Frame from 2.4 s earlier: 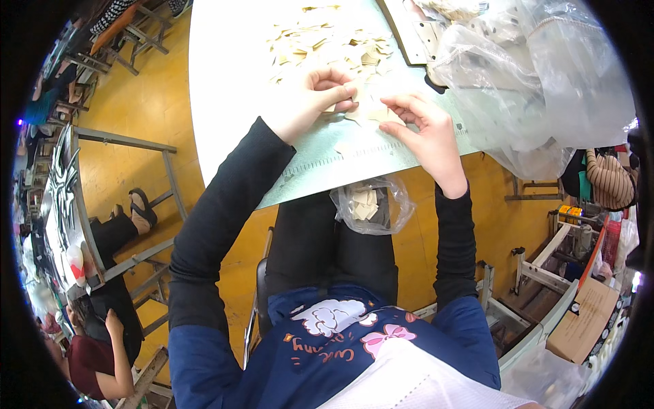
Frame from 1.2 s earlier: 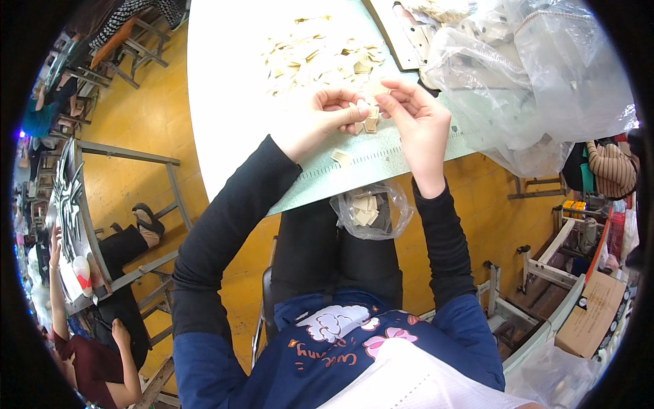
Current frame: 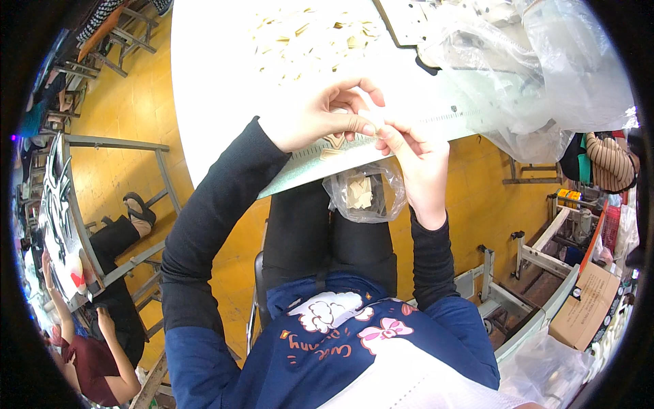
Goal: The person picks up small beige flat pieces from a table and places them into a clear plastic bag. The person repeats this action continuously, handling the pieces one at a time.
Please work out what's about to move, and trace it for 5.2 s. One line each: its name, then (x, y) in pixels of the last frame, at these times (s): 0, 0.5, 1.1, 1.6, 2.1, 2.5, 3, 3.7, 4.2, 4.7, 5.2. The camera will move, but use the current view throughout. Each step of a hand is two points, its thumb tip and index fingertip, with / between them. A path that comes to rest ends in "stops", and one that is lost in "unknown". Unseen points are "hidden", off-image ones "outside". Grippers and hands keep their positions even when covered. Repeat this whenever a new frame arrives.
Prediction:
small beige flat piece: hidden (331, 76) (357, 155) (375, 198) hidden hidden hidden hidden hidden hidden hidden
small beige flat piece: (333, 141) (333, 141) (333, 141) (333, 141) (354, 117) (344, 121) (355, 171) hidden hidden hidden hidden
small beige flat piece: hidden hidden hidden hidden hidden (326, 93) (328, 95) (358, 103) (375, 190) hidden hidden
left hand: (375, 131)/(380, 104) (335, 68)/(347, 33) (353, 100)/(357, 77) (343, 122)/(348, 90) (338, 122)/(343, 110) (325, 86)/(334, 79) (331, 89)/(341, 78) (316, 107)/(329, 83) (320, 112)/(331, 91) (313, 112)/(319, 100) (343, 214)/(358, 205)
right hand: (380, 134)/(377, 118) (380, 196)/(376, 186) (359, 168)/(354, 154) (379, 199)/(374, 185) (359, 130)/(359, 102) (349, 139)/(349, 111) (368, 180)/(364, 162) (359, 145)/(356, 107) (389, 187)/(377, 176) (388, 155)/(387, 135) (345, 125)/(338, 106)

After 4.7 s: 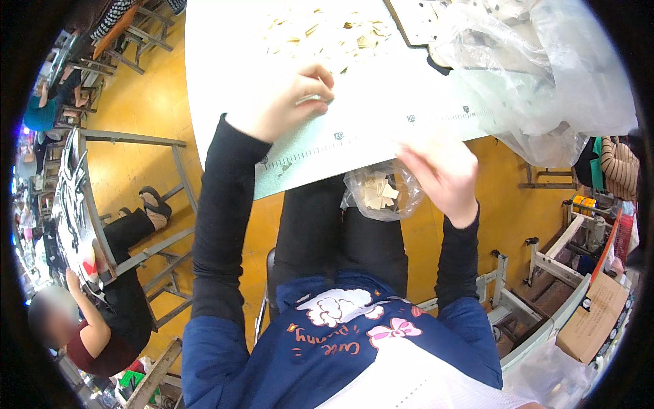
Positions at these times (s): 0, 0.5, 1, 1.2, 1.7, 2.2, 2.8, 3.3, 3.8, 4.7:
clear plastic bag: (382, 190) (382, 190) (379, 192) (383, 191) (375, 212) (348, 207) (353, 202) (358, 201) (357, 200) (349, 213)
small beige flat piece: hidden hidden hidden (331, 76) (340, 73) (352, 213) hidden hidden hidden hidden
small beige flat piece: hidden hidden hidden hidden hidden (348, 71) (348, 71) (360, 69) (361, 212) hidden
left hand: (325, 111)/(331, 99) (353, 213)/(367, 204) (366, 208)/(363, 186) (362, 200)/(354, 173) (356, 209)/(358, 179) (327, 220)/(328, 175) (336, 210)/(337, 184) (337, 224)/(342, 193) (336, 217)/(340, 195) (312, 131)/(316, 110)
right hand: (398, 155)/(397, 135) (356, 124)/(349, 106) (340, 96)/(337, 79) (337, 88)/(336, 74) (347, 83)/(345, 73) (367, 205)/(363, 208) (376, 187)/(373, 164) (366, 80)/(366, 70) (377, 208)/(370, 196) (352, 118)/(349, 101)

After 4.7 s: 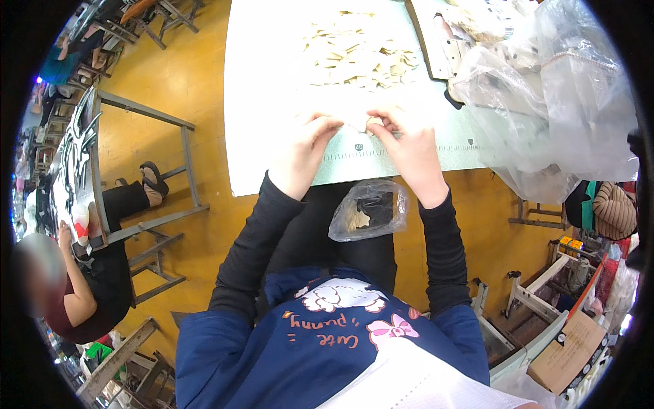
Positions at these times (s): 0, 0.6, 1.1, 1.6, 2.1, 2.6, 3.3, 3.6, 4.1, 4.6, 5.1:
small beige flat piece: (358, 123) (387, 143) hidden hidden hidden hidden hidden hidden hidden hidden hidden
small beige flat piece: hidden (351, 119) (362, 141) (361, 150) (363, 210) hidden hidden hidden hidden hidden hidden
small beige flat piece: hidden hidden hidden hidden (326, 115) (374, 196) hidden hidden hidden hidden hidden
small beige flat piece: hidden hidden hidden hidden hidden hidden (339, 150) (344, 147) (386, 176) (361, 207) hidden
left hand: (331, 137)/(338, 119) (372, 149)/(370, 110) (364, 155)/(367, 121) (325, 149)/(328, 114) (329, 119)/(317, 107) (344, 151)/(340, 124) (327, 161)/(337, 137) (325, 160)/(337, 140) (320, 162)/(332, 144) (302, 151)/(306, 134) (271, 124)/(275, 111)
right hand: (368, 132)/(368, 116) (405, 148)/(399, 136) (380, 210)/(376, 191) (371, 185)/(361, 162) (379, 225)/(371, 209) (375, 201)/(374, 186) (369, 182)/(372, 144) (354, 180)/(353, 137) (401, 184)/(390, 173) (361, 213)/(358, 189) (375, 197)/(361, 188)

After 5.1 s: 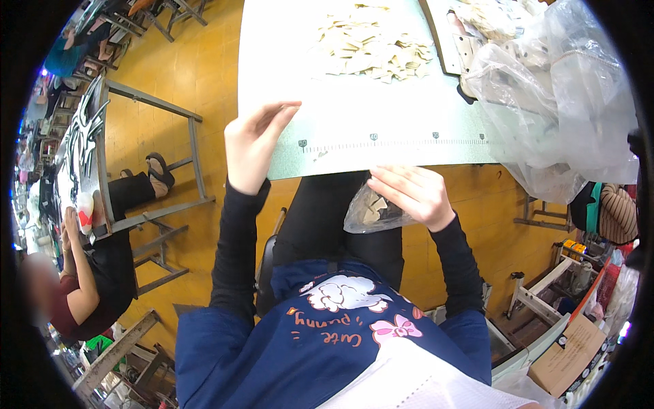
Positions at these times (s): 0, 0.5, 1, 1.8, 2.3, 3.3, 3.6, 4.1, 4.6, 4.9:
small beige flat piece: hidden hidden hidden (323, 89) (326, 106) hidden hidden hidden hidden hidden
small beige flat piece: hidden hidden hidden hidden hidden hidden hidden (338, 98) (387, 205) hidden
left hand: (287, 113)/(291, 101) (314, 137)/(320, 125) (300, 119)/(302, 71) (325, 96)/(326, 64) (304, 110)/(302, 77) (307, 82)/(315, 71) (327, 78)/(326, 63) (334, 107)/(335, 90) (375, 93)/(379, 50) (365, 76)/(377, 51)
right hand: (389, 189)/(376, 180) (379, 219)/(374, 204) (351, 175)/(333, 148) (389, 212)/(379, 202) (336, 122)/(331, 96) (367, 171)/(356, 147) (390, 195)/(379, 182) (392, 201)/(385, 188) (394, 204)/(392, 196) (391, 213)/(388, 198)

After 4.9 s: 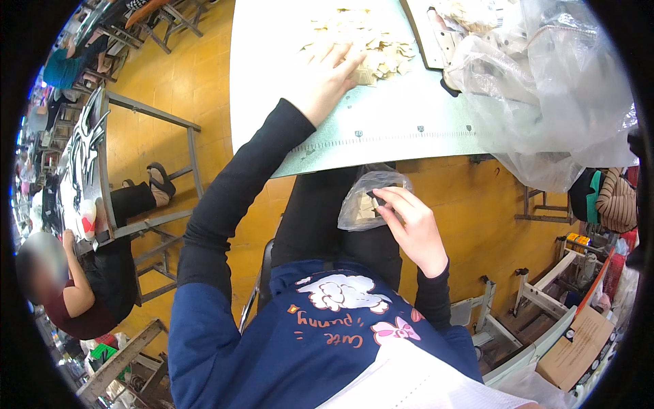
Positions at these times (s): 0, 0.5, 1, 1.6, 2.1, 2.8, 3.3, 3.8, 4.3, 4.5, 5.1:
small beige flat piece: hidden (332, 58) (298, 69) (367, 178) (347, 176) (374, 191) hidden hidden hidden hidden hidden
small beige flat piece: hidden hidden hidden hidden hidden hidden hidden (304, 65) (370, 166) (374, 174) hidden
left hand: (351, 78)/(361, 52) (327, 71)/(333, 58) (302, 74)/(310, 66) (361, 182)/(370, 172) (343, 168)/(360, 150) (364, 188)/(371, 179) (323, 90)/(304, 69) (310, 73)/(302, 58) (361, 170)/(362, 160) (364, 176)/(366, 163) (308, 113)/(298, 99)
right hand: (383, 209)/(379, 195) (379, 206)/(375, 194) (376, 202)/(371, 188) (372, 184)/(374, 169) (385, 205)/(383, 189) (371, 197)/(375, 177) (379, 215)/(376, 201) (387, 202)/(383, 189) (372, 172)/(375, 158) (378, 178)/(377, 167) (395, 204)/(395, 187)

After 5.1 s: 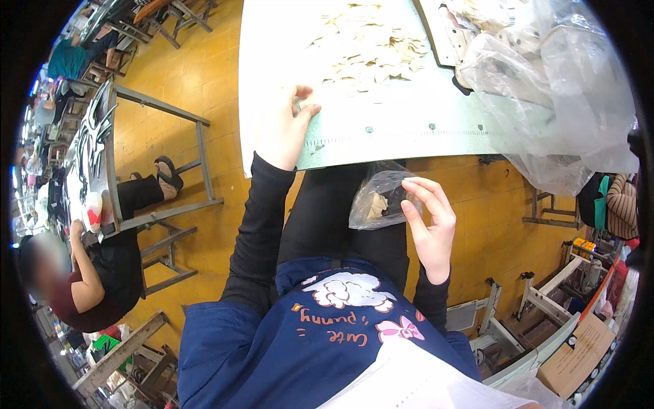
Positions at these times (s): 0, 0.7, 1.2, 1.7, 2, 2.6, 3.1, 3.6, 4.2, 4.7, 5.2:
small beige flat piece: (305, 102) (362, 155) (383, 202) hidden hidden hidden hidden hidden hidden hidden hidden
small bunch of beige flat pieces: hidden hidden hidden (327, 52) (348, 132) (368, 180) (371, 187) (357, 182) (375, 196) hidden hidden
small beige flat piece: hidden hidden hidden hidden hidden hidden hidden hidden hidden (322, 87) (348, 152)
left hand: (318, 109)/(309, 94) (356, 164)/(348, 149) (350, 82)/(337, 57) (326, 61)/(324, 54) (338, 124)/(350, 113) (360, 179)/(363, 170) (361, 184)/(364, 184) (351, 179)/(360, 173) (372, 204)/(375, 188) (319, 91)/(315, 87) (343, 157)/(340, 147)
right hand: (404, 203)/(405, 185) (373, 186)/(374, 169) (393, 209)/(395, 200) (396, 208)/(392, 198) (396, 189)/(396, 174) (400, 182)/(404, 169) (381, 184)/(386, 176) (396, 201)/(402, 196) (382, 201)/(387, 193) (402, 214)/(408, 196) (385, 208)/(389, 187)

